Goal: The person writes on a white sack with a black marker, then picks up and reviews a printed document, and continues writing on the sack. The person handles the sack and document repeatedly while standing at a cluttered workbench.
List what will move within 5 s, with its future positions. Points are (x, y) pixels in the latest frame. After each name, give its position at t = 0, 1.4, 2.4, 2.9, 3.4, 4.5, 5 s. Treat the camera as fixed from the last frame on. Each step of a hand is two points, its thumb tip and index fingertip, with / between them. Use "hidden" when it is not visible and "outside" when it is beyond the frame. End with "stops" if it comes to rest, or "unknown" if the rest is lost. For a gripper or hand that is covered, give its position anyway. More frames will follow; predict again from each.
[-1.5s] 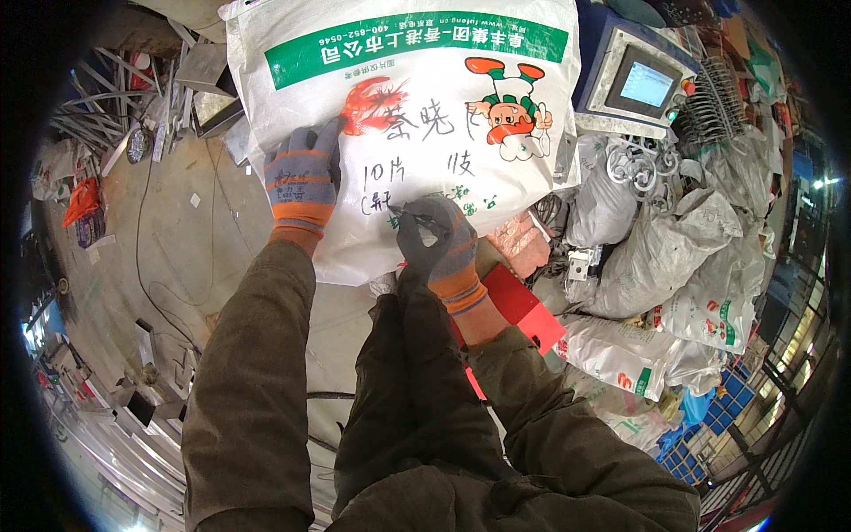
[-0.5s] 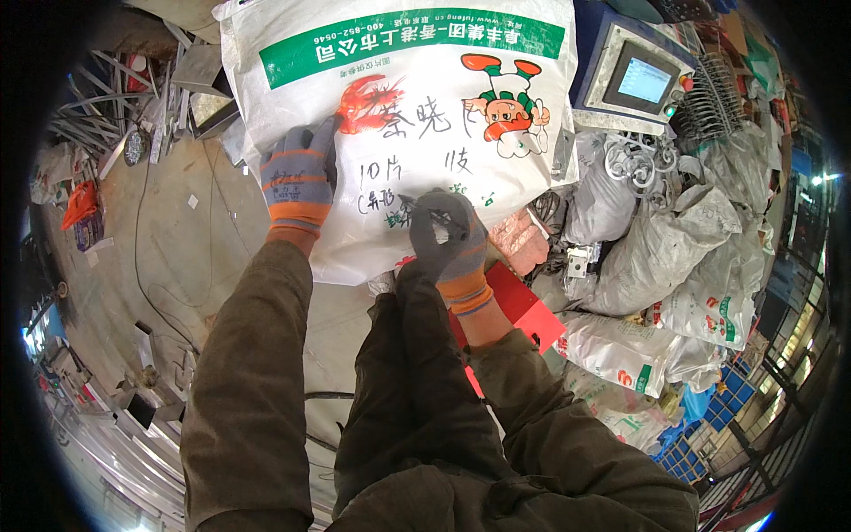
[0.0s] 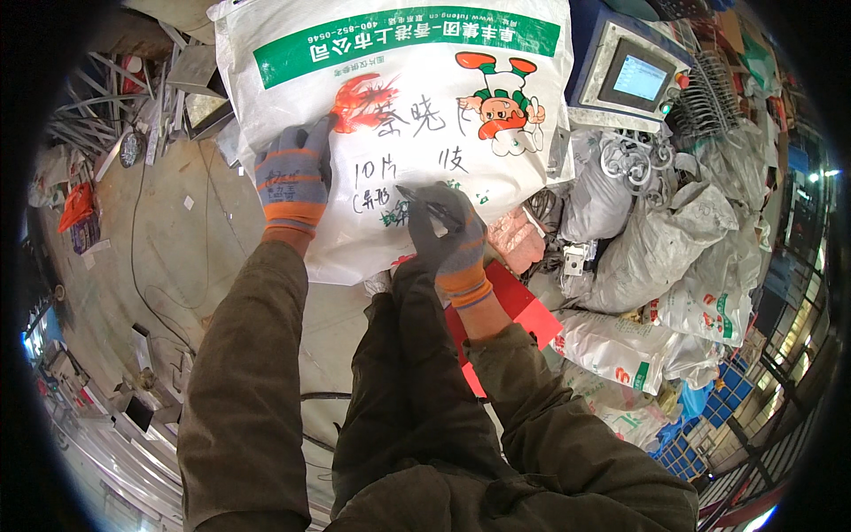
black marker: (425, 203) (424, 200) (435, 202) (436, 196) (437, 198) (447, 195) (452, 194)
right hand: (412, 210)/(422, 198) (413, 206)/(421, 194) (424, 206)/(432, 196) (425, 200)/(432, 189) (428, 201)/(434, 189) (433, 196)/(439, 187) (438, 196)/(444, 189)

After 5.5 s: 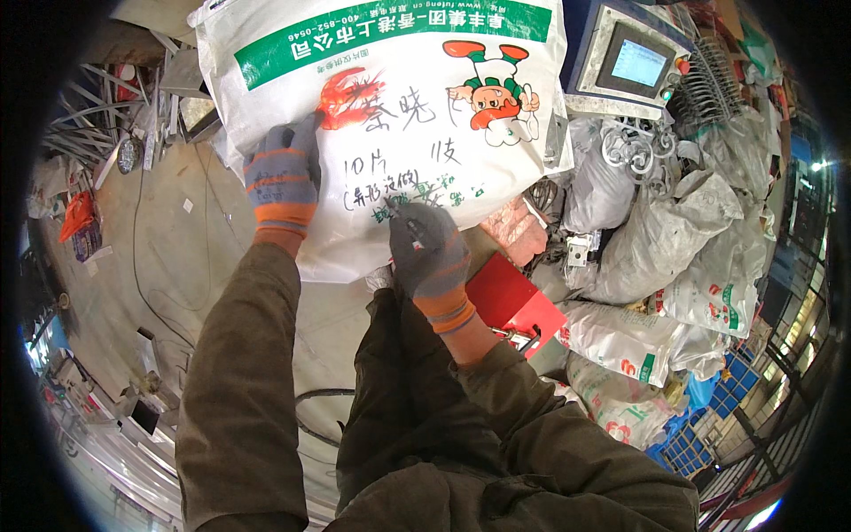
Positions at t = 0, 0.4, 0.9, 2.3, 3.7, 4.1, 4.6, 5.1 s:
white woven sack with green stripe: (382, 110) (381, 111) (380, 113) (384, 111) (383, 108) (392, 92) (382, 115) (353, 291)
black marker: (407, 223) (413, 211) (368, 238) (375, 199) (487, 220) outside (522, 10) (485, 309)
left hand: (301, 149)/(318, 114) (301, 147)/(317, 114) (298, 154)/(317, 114) (300, 163)/(313, 123) (297, 163)/(308, 125) (299, 161)/(304, 131) (310, 173)/(309, 157) (304, 331)/(305, 319)
right hand: (394, 226)/(400, 210) (402, 214)/(409, 201) (357, 243)/(359, 223) (373, 206)/(375, 189) (474, 202)/(477, 187) (525, 2)/outside (517, 58)/(508, 17) (463, 335)/(471, 310)

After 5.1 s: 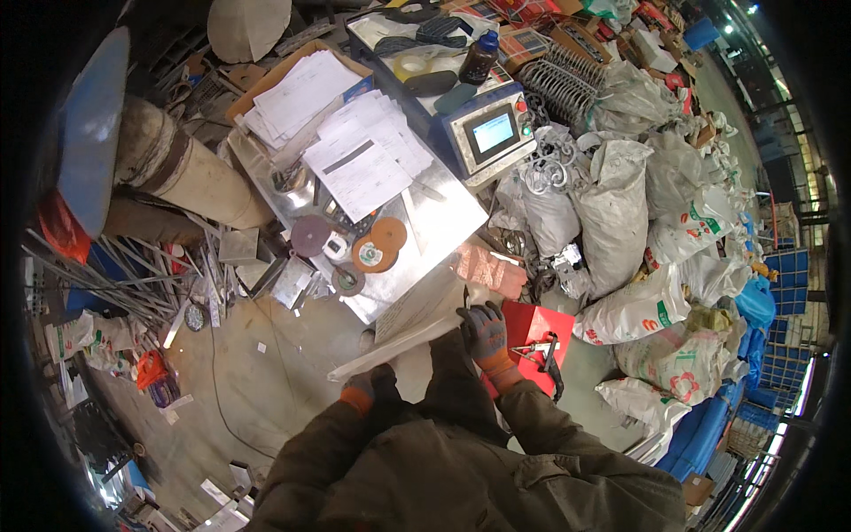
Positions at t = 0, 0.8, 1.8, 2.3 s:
white woven sack with green stripe: (403, 335) (420, 321) (405, 334) (403, 342)
black marker: (467, 306) (405, 358) hidden hidden
left hand: (383, 381)/(382, 376) (393, 371)/(391, 334) (382, 371)/(362, 343) (379, 372)/(372, 358)
right hand: (464, 325)/(459, 308) (419, 352)/(423, 348) (372, 251)/(371, 250) (319, 228)/(324, 236)

